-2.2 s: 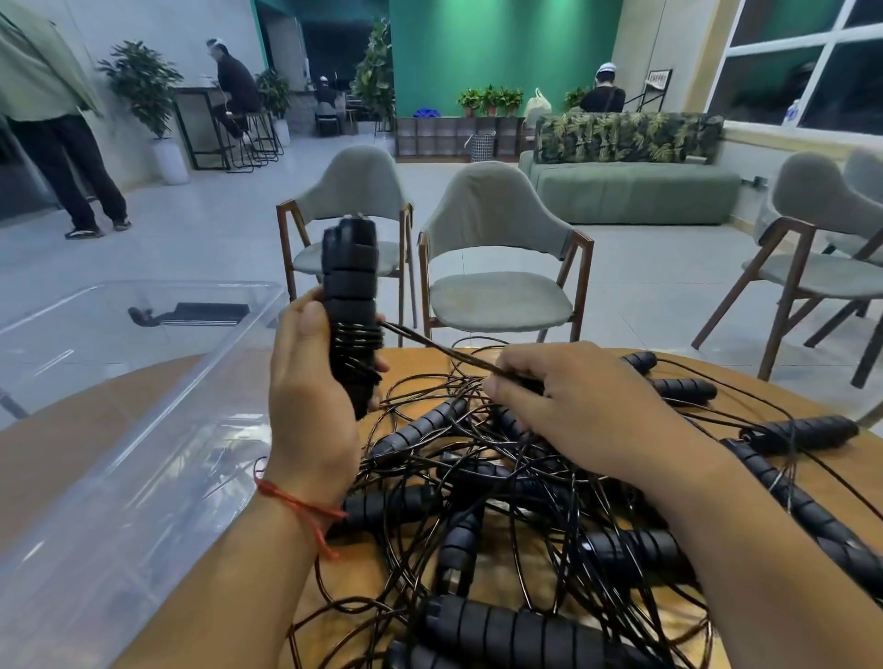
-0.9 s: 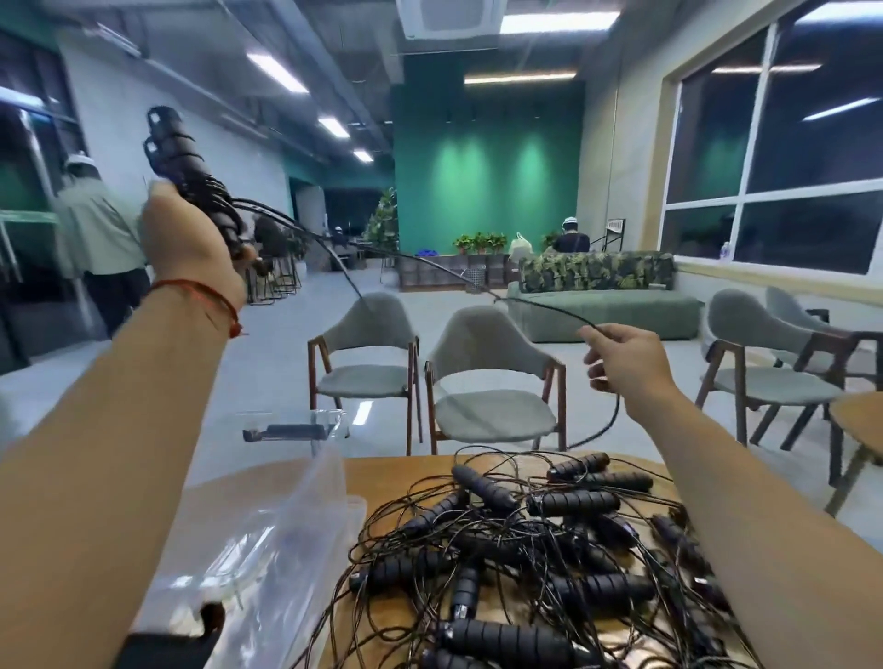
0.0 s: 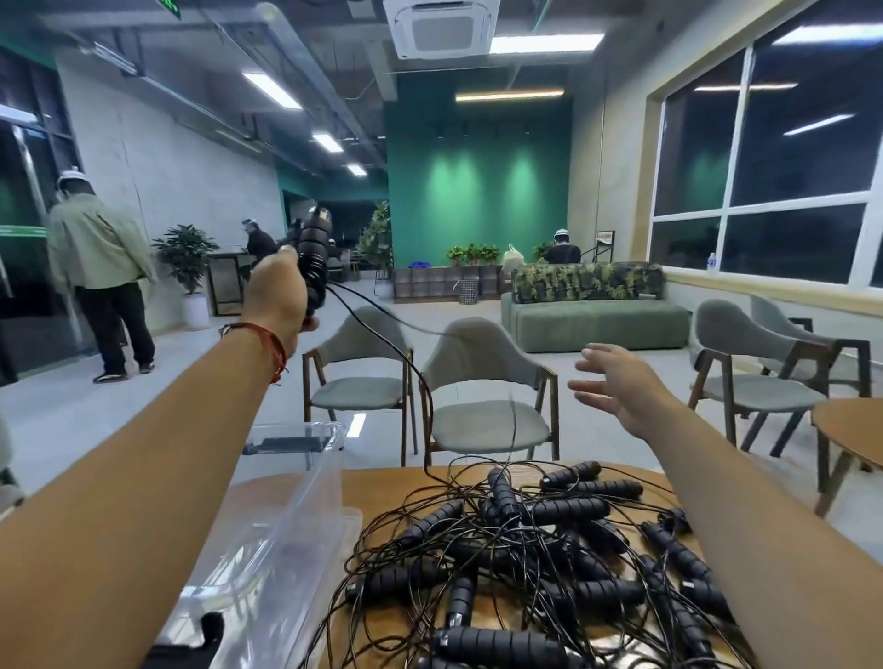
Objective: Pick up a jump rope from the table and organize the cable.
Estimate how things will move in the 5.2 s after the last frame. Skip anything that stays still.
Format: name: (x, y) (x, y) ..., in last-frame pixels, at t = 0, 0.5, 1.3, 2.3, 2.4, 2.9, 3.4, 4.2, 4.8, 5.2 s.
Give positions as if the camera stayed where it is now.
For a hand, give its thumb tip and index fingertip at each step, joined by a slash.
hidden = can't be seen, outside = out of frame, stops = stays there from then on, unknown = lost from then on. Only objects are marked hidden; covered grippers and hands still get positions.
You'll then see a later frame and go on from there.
black jump rope with foam handles: (312, 262) (415, 277) (441, 396) (481, 474) (480, 475) (474, 474) (437, 420) (426, 416) (471, 459) (475, 469)
left hand: (287, 249)/(308, 261) (392, 265)/(409, 274) (439, 395)/(431, 382) (487, 476)/(482, 464) (483, 471)/(481, 461) (466, 460)/(473, 440) (417, 410)/(433, 421) (432, 424)/(409, 402) (479, 453)/(474, 439) (477, 455)/(475, 430)
right hand: (586, 353)/(585, 351) (453, 351)/(466, 315) (463, 422)/(470, 432) (467, 454)/(480, 457) (467, 453)/(481, 458) (482, 446)/(482, 448) (453, 447)/(446, 459) (464, 442)/(453, 461) (471, 427)/(478, 445) (475, 434)/(485, 446)

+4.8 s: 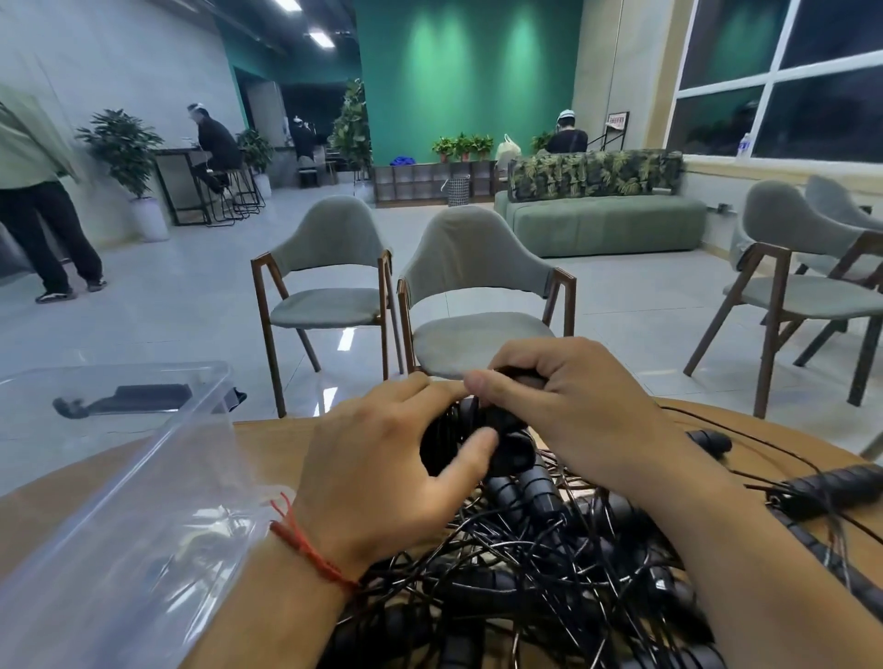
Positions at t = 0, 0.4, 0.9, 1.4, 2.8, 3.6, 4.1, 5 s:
black jump rope with foam handles: (472, 435) (481, 461) (415, 381) (426, 379) (469, 454) (460, 439) (440, 396) (442, 349)
left hand: (488, 425)/(475, 391) (486, 437)/(479, 379) (394, 345)/(427, 360) (385, 347)/(422, 371) (508, 462)/(487, 406) (457, 416)/(469, 397) (420, 357)/(453, 350) (467, 395)/(424, 327)
right hand: (472, 374)/(485, 406) (480, 388)/(500, 408) (461, 378)/(450, 375) (465, 387)/(453, 420) (574, 283)/(466, 340) (477, 383)/(487, 415) (461, 406)/(451, 397) (452, 378)/(431, 353)

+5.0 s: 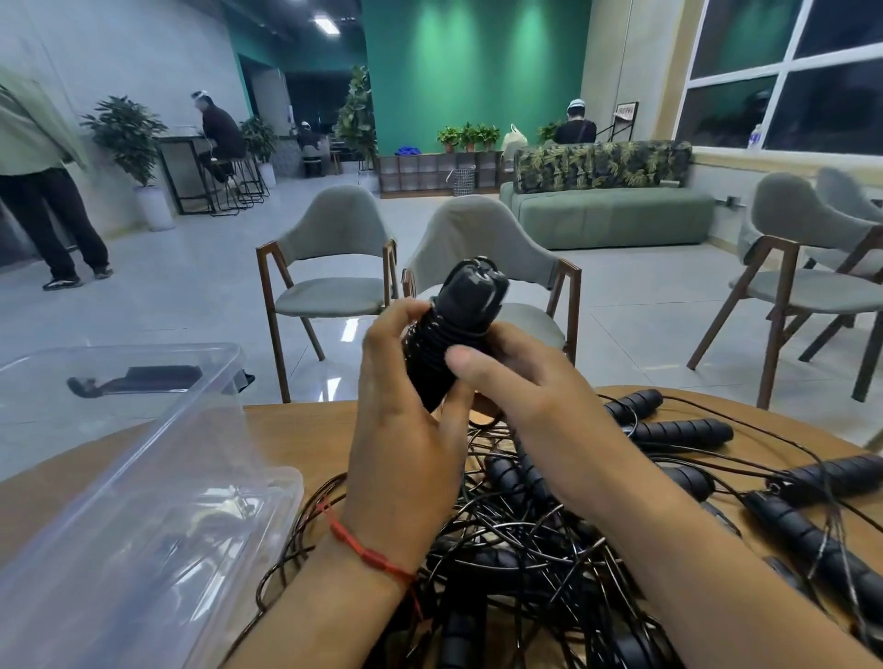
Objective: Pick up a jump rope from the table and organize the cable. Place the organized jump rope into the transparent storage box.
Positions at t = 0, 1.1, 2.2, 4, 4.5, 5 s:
black jump rope with foam handles: (448, 331) (463, 321) (222, 256) (153, 522) (144, 522) (135, 522)
left hand: (472, 377)/(432, 309) (469, 351)/(444, 300) (200, 183)/(238, 199) outside outside outside
right hand: (458, 359)/(437, 335) (487, 338)/(464, 313) (318, 278)/(282, 212) (122, 502)/(149, 491) unknown

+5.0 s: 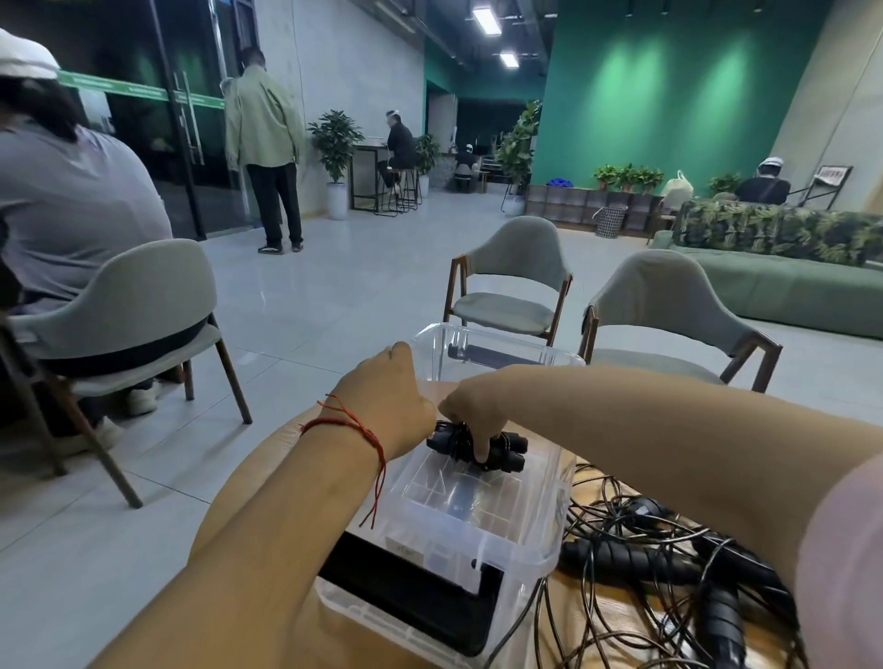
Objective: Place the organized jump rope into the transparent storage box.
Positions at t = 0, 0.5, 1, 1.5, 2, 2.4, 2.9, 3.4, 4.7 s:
left hand: (418, 391)/(405, 353) (421, 391)/(406, 347) (466, 388)/(446, 329) (710, 426)/(692, 378) (861, 591)/(803, 577) outside/(881, 488) outside outside outside
right hand: (483, 461)/(466, 426) (467, 460)/(449, 405) (491, 405)/(481, 351) (754, 422)/(744, 377) outside outside/(874, 515) outside/(802, 494) outside outside/(864, 330)

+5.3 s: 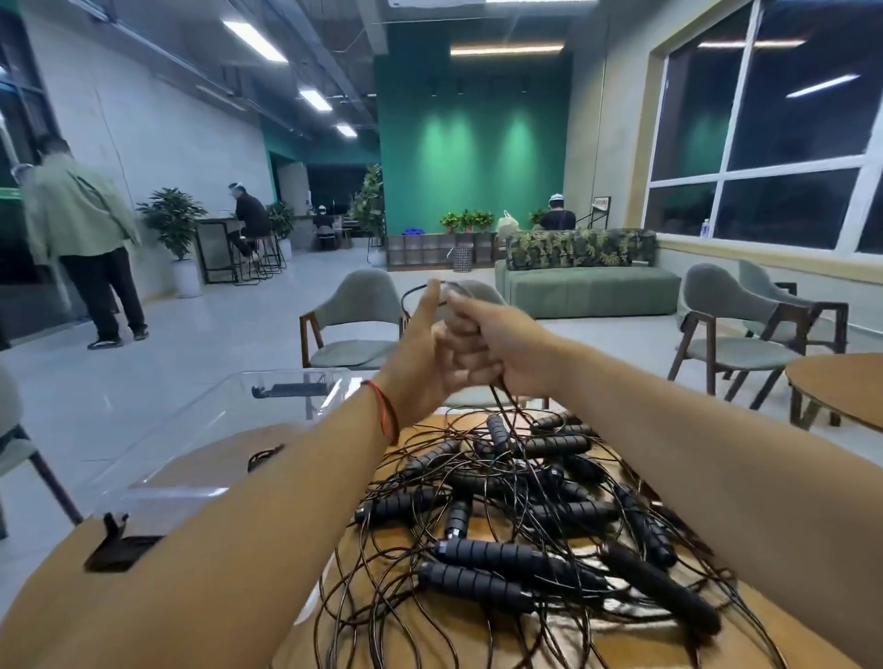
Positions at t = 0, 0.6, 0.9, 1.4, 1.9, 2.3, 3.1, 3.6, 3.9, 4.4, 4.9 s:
black jump rope with foam handles: (483, 372) (493, 446) (515, 433) (465, 391) (414, 352) (461, 392) (467, 450) (475, 465) (474, 467) (470, 447) (470, 399)
left hand: (445, 280)/(491, 325) (454, 289)/(469, 311) (426, 263)/(457, 290) (492, 377)/(500, 371) (436, 326)/(434, 331) (435, 307)/(435, 317) (445, 361)/(471, 387) (427, 323)/(435, 317) (429, 349)/(428, 357) (452, 399)/(458, 402) (450, 402)/(461, 437)
right hand: (446, 297)/(470, 331) (457, 327)/(435, 386) (457, 367)/(474, 399) (456, 274)/(430, 321) (435, 405)/(427, 423) (462, 402)/(455, 409) (442, 414)/(444, 397) (458, 424)/(456, 407) (461, 419)/(457, 401) (460, 414)/(461, 401) (468, 370)/(474, 367)

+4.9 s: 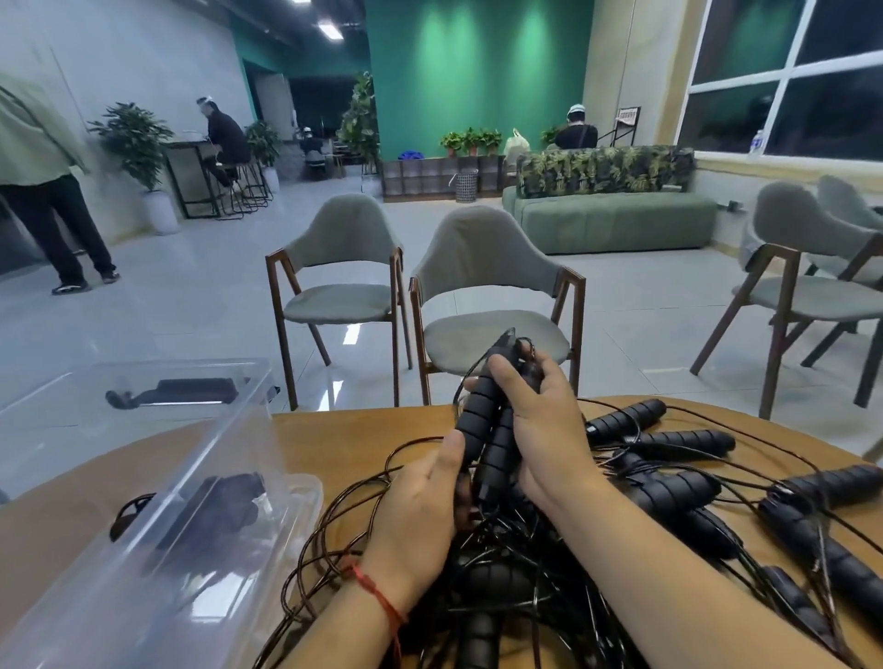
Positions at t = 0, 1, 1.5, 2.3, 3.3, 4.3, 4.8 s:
black jump rope with foam handles: (497, 417) (518, 421) (530, 416) (500, 433) (501, 437) (427, 438) (367, 402)
left hand: (459, 431)/(480, 495) (469, 439)/(490, 465) (498, 462)/(501, 497) (482, 451)/(495, 451) (524, 482)/(494, 398) (403, 460)/(405, 411) (412, 442)/(413, 397)
right hand: (491, 360)/(500, 349) (521, 366)/(541, 356) (543, 361)/(565, 357) (530, 365)/(524, 356) (513, 370)/(522, 351) (457, 410)/(455, 431) (508, 363)/(522, 411)

